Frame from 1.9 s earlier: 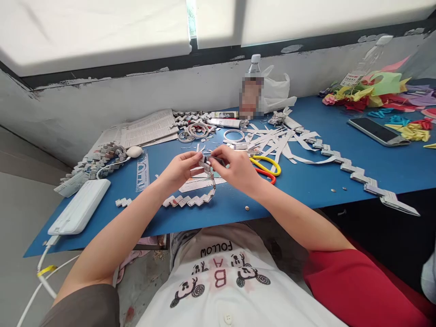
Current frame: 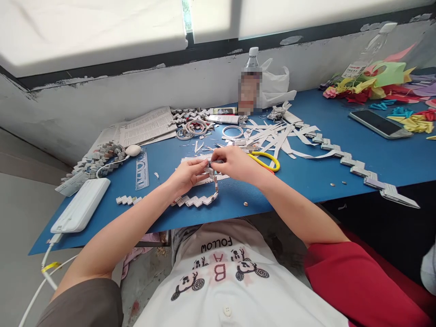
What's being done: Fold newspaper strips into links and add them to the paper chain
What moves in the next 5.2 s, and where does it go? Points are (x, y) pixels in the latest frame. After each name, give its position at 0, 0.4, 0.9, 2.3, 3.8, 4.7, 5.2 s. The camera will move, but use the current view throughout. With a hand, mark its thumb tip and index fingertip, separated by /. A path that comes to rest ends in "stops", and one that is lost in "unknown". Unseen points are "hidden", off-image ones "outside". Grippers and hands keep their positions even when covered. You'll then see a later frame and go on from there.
left hand: (212, 161)/(212, 163) (212, 161)/(211, 163) (210, 158)/(204, 159) stops
right hand: (215, 166)/(214, 168) (213, 165)/(213, 167) (210, 160)/(212, 161) (208, 162)/(213, 160) (209, 159)/(213, 158) stops

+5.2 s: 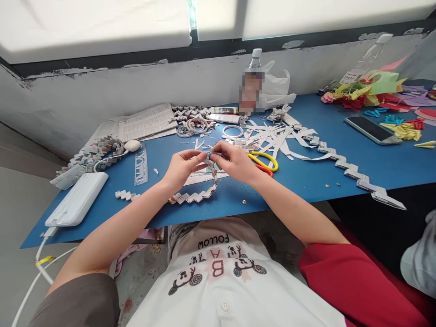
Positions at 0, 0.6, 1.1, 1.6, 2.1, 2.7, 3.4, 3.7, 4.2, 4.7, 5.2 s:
right hand: (211, 157)/(214, 158) (216, 163)/(220, 162) (218, 161)/(223, 161) (216, 162)/(219, 163) (220, 164)/(222, 164) (216, 163)/(221, 163) (208, 157)/(215, 162) (209, 155)/(213, 156) (212, 156)/(215, 157) (212, 160)/(214, 162) (210, 162)/(212, 162)

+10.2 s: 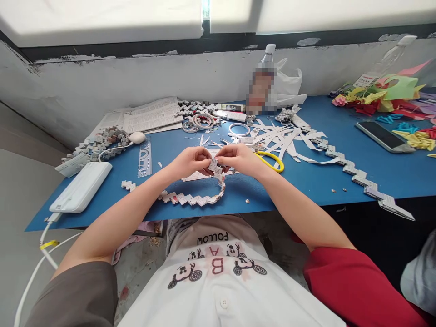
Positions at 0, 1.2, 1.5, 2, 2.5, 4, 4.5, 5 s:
short zigzag newspaper chain: (200, 200) (200, 200) (200, 200) (200, 200) (201, 199) (188, 191) (184, 190) (183, 190)
left hand: (218, 162)/(212, 162) (213, 160)/(211, 161) (212, 161)/(211, 162) (211, 162)/(211, 163) (212, 157)/(208, 159) (213, 163)/(210, 167) (210, 144)/(209, 155) (209, 143)/(203, 135)
right hand: (214, 162)/(215, 163) (212, 160)/(214, 163) (212, 161)/(215, 165) (214, 164)/(214, 168) (214, 160)/(214, 164) (217, 155)/(215, 157) (220, 160)/(220, 157) (213, 153)/(212, 153)

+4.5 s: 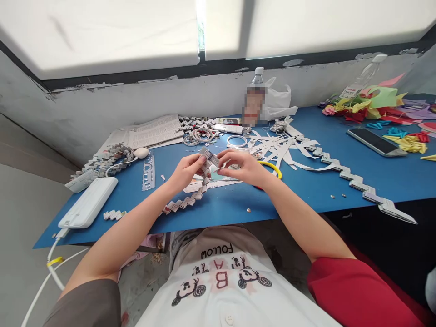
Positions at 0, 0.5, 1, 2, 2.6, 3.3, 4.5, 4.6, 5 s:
left hand: (210, 157)/(210, 167) (209, 157)/(204, 149) (212, 158)/(211, 157) (214, 160)/(211, 158) (210, 166)/(209, 163) (207, 170)/(215, 165) (208, 170)/(215, 165) (207, 170)/(215, 165) (213, 169)/(212, 164)
right hand: (220, 172)/(220, 169) (214, 166)/(213, 165) (213, 162)/(214, 161) (214, 160)/(216, 162) (218, 168)/(216, 166) stops

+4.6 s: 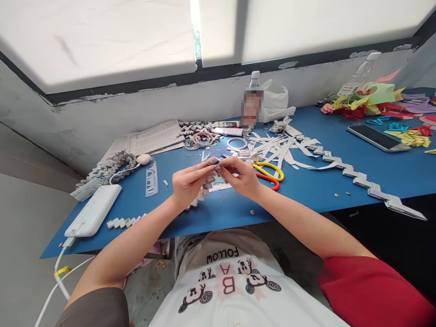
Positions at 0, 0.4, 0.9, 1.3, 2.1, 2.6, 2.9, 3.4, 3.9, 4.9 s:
short zigzag newspaper chain: (193, 203) (192, 203) (193, 206) (192, 212) stops
left hand: (210, 174)/(216, 169) (215, 172)/(214, 168) (216, 166)/(212, 167) (210, 163)/(209, 166) (211, 162)/(209, 165) (212, 163)/(210, 168) stops
right hand: (220, 171)/(218, 169) (219, 169)/(217, 168) (217, 170)/(216, 168) (226, 179)/(213, 171) (218, 172)/(215, 172) (213, 168)/(218, 169) stops

